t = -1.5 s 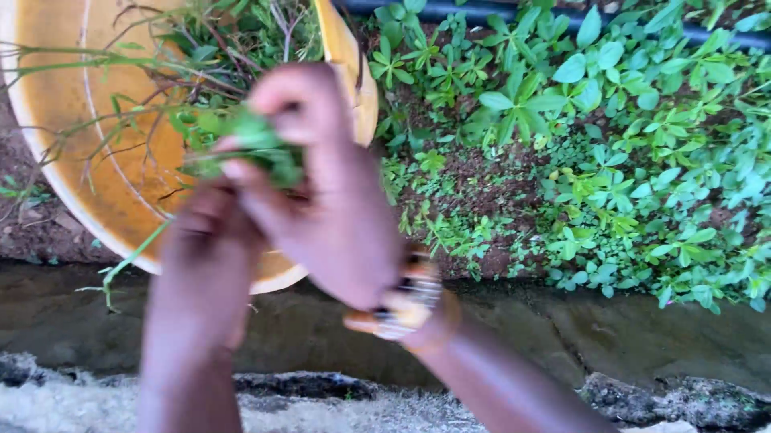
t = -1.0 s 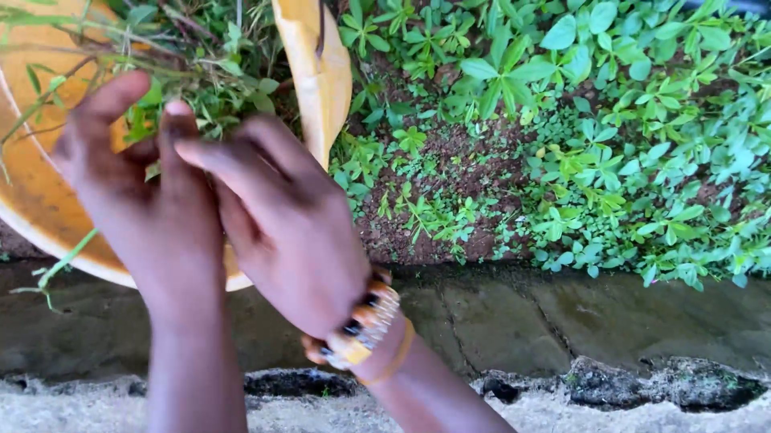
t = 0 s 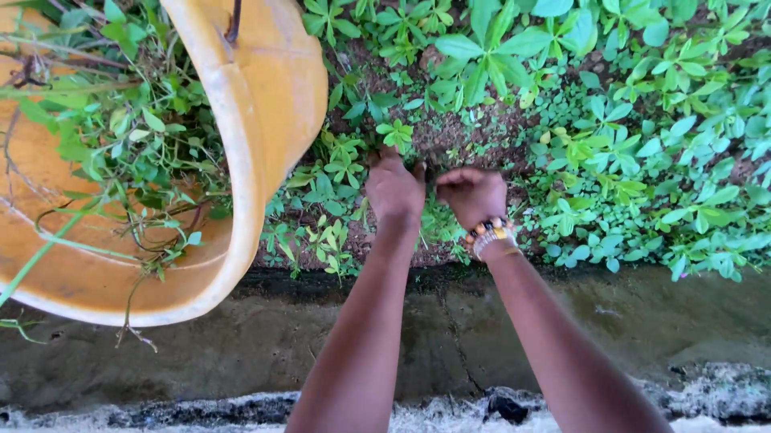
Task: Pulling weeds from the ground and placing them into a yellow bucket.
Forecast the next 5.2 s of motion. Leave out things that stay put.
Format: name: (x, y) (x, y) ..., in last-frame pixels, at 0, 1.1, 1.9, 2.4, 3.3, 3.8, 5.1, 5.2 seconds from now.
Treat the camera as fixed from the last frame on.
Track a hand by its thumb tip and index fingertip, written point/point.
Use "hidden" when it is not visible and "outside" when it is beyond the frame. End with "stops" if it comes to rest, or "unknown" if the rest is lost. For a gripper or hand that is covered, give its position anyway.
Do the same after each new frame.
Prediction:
yellow plastic bucket: (139, 144) (139, 144) (139, 144) (139, 144) (139, 144) (117, 134) (186, 126) (197, 126)
small tuft of weeds: hidden hidden (494, 168) (497, 147) (339, 276) hidden hidden hidden
left hand: (411, 165)/(392, 148) (400, 184)/(398, 172) (457, 165)/(451, 154) (471, 161)/(454, 141) (270, 313)/(240, 248) outside outside outside
right hand: (445, 187)/(442, 179) (432, 197)/(429, 188) (488, 176)/(486, 169) (490, 149)/(499, 137) (287, 280)/(279, 249) outside/(31, 120) unknown

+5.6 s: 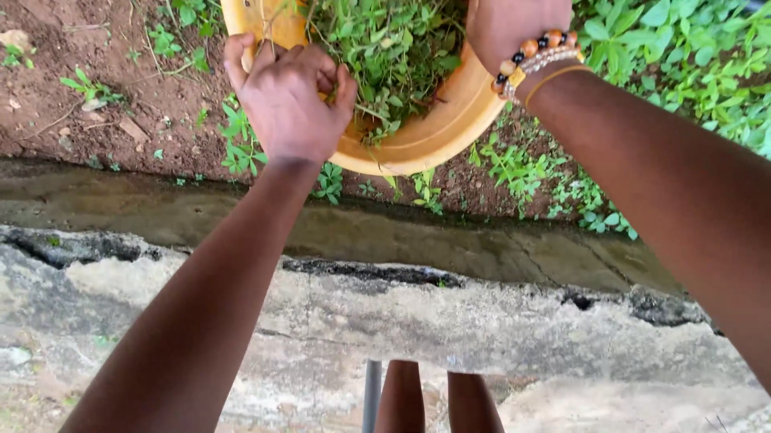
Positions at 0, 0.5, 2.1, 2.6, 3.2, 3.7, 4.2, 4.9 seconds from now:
yellow plastic bucket: (373, 63) (370, 60) (374, 48) (384, 83) stops
left hand: (336, 65)/(330, 80) (336, 60)/(330, 75) (341, 61)/(331, 77) (337, 68)/(325, 85) (352, 90)/(348, 82) (362, 174)/(357, 173) (401, 176)/(388, 169) (395, 166)/(379, 169)
right hand: (479, 16)/(499, 41) outside/(475, 6) outside/(478, 3) (447, 26)/(455, 32) (487, 72)/(481, 68) (423, 194)/(429, 185) (433, 192)/(437, 187) (441, 188)/(440, 186)

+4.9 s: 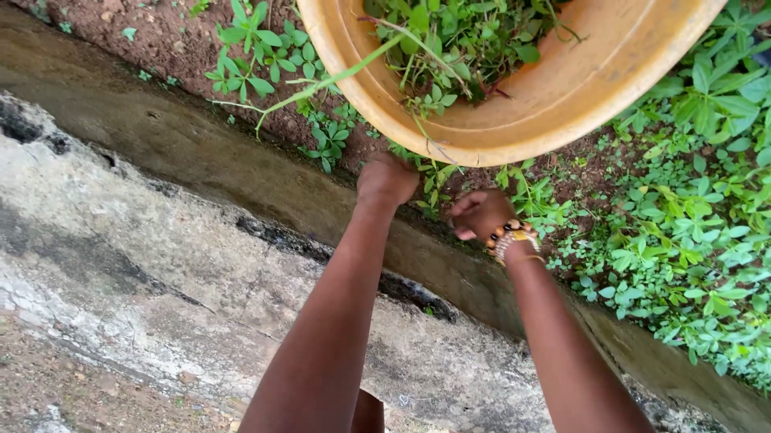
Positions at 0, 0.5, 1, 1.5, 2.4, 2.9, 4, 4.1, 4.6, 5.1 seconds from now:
yellow plastic bucket: (500, 63) (500, 63) (500, 63) (500, 63) outside (463, 30) outside outside outside outside
left hand: (414, 170)/(393, 167) (331, 97)/(325, 100) (373, 130)/(368, 128) (426, 220)/(432, 196) (444, 35)/(395, 64) (474, 23)/(438, 18) (514, 60)/(460, 68) (506, 73)/(457, 77) (680, 110)/(646, 99) (725, 95)/(762, 51)
right hand: (454, 215)/(454, 212) (393, 171)/(387, 163) (394, 163)/(394, 141) (465, 178)/(456, 146) (511, 56)/(512, 58) (570, 37)/(570, 44) (581, 82)/(596, 79) (584, 93)/(600, 90) (651, 138)/(665, 134) (741, 85)/outside

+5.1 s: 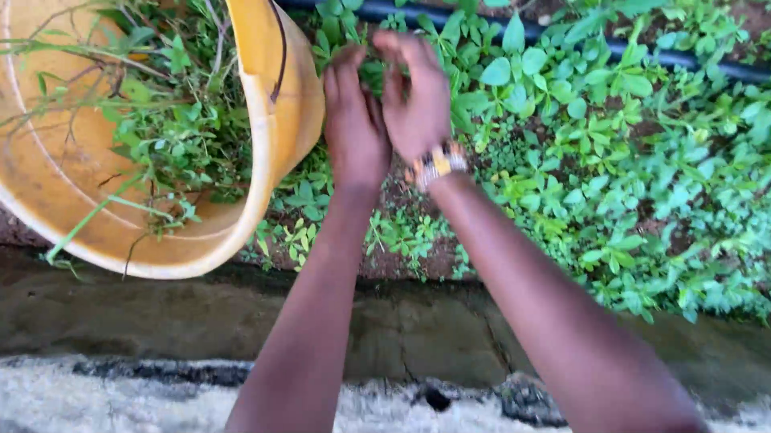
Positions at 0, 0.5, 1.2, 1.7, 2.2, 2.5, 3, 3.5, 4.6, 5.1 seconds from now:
yellow plastic bucket: (145, 120) (145, 120) (145, 120) (145, 120) (145, 120) (145, 120) (145, 120) (152, 107) (182, 102) (178, 99)
broad-leaved weed bunch: hidden hidden hidden outside outside outside (71, 70) hidden hidden hidden
left hand: (367, 87)/(358, 48) (391, 68)/(377, 69) (378, 88)/(375, 86) outside outside (425, 9)/outside (27, 175)/(9, 149) (46, 182)/outside (30, 153)/(0, 113) (31, 140)/outside
right hand: (395, 65)/(381, 35) (351, 37)/(362, 6) (361, 3)/(361, 3) outside outside (514, 7)/outside (126, 109)/(110, 49) (193, 18)/outside (202, 37)/outside (199, 41)/outside

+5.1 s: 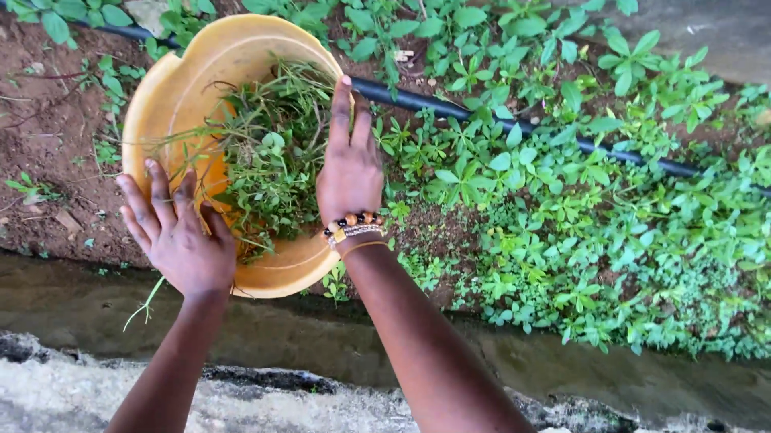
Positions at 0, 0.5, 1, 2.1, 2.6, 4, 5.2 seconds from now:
yellow plastic bucket: (247, 156) (239, 161) (232, 150) (276, 144) (289, 150) (298, 155) (226, 183)
left hand: (208, 209)/(189, 173) (212, 208)/(194, 180) (213, 205)/(197, 181) (209, 196)/(194, 169) (212, 202)/(189, 169) (187, 203)/(170, 173) (177, 263)/(145, 226)
right hand: (346, 162)/(352, 80) (346, 157)/(350, 83) (346, 155)/(351, 82) (363, 132)/(372, 93) (362, 131)/(366, 122) (365, 141)/(369, 91) (278, 112)/(256, 74)

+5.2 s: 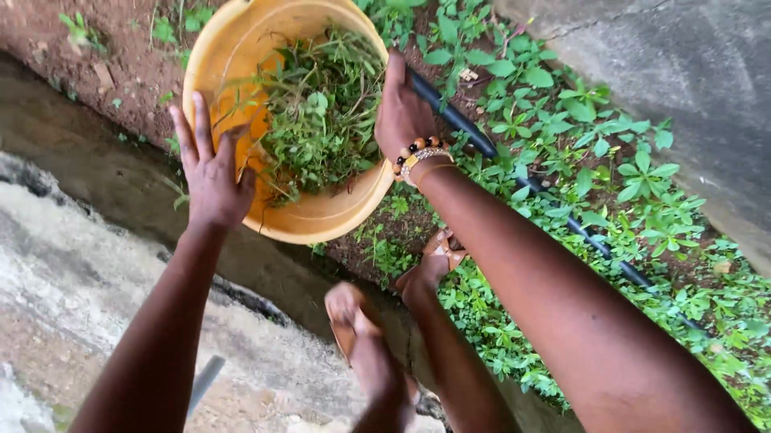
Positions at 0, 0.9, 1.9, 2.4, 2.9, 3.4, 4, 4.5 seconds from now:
yellow plastic bucket: (293, 118) (295, 115) (297, 125) (284, 127) (276, 128) (276, 128) (276, 128) (266, 113)
left hand: (245, 171)/(238, 129) (251, 170)/(250, 129) (240, 192)/(192, 180) (207, 134)/(201, 118) (364, 233)/(360, 226) (342, 213)/(342, 208) (344, 233)/(354, 227) (314, 201)/(319, 193)
right hand: (391, 98)/(393, 62) (398, 97)/(405, 41) (394, 101)/(400, 63) (398, 94)/(407, 67) (378, 186)/(379, 195) (382, 224)/(380, 223) (367, 237)/(365, 229) (316, 131)/(310, 109)

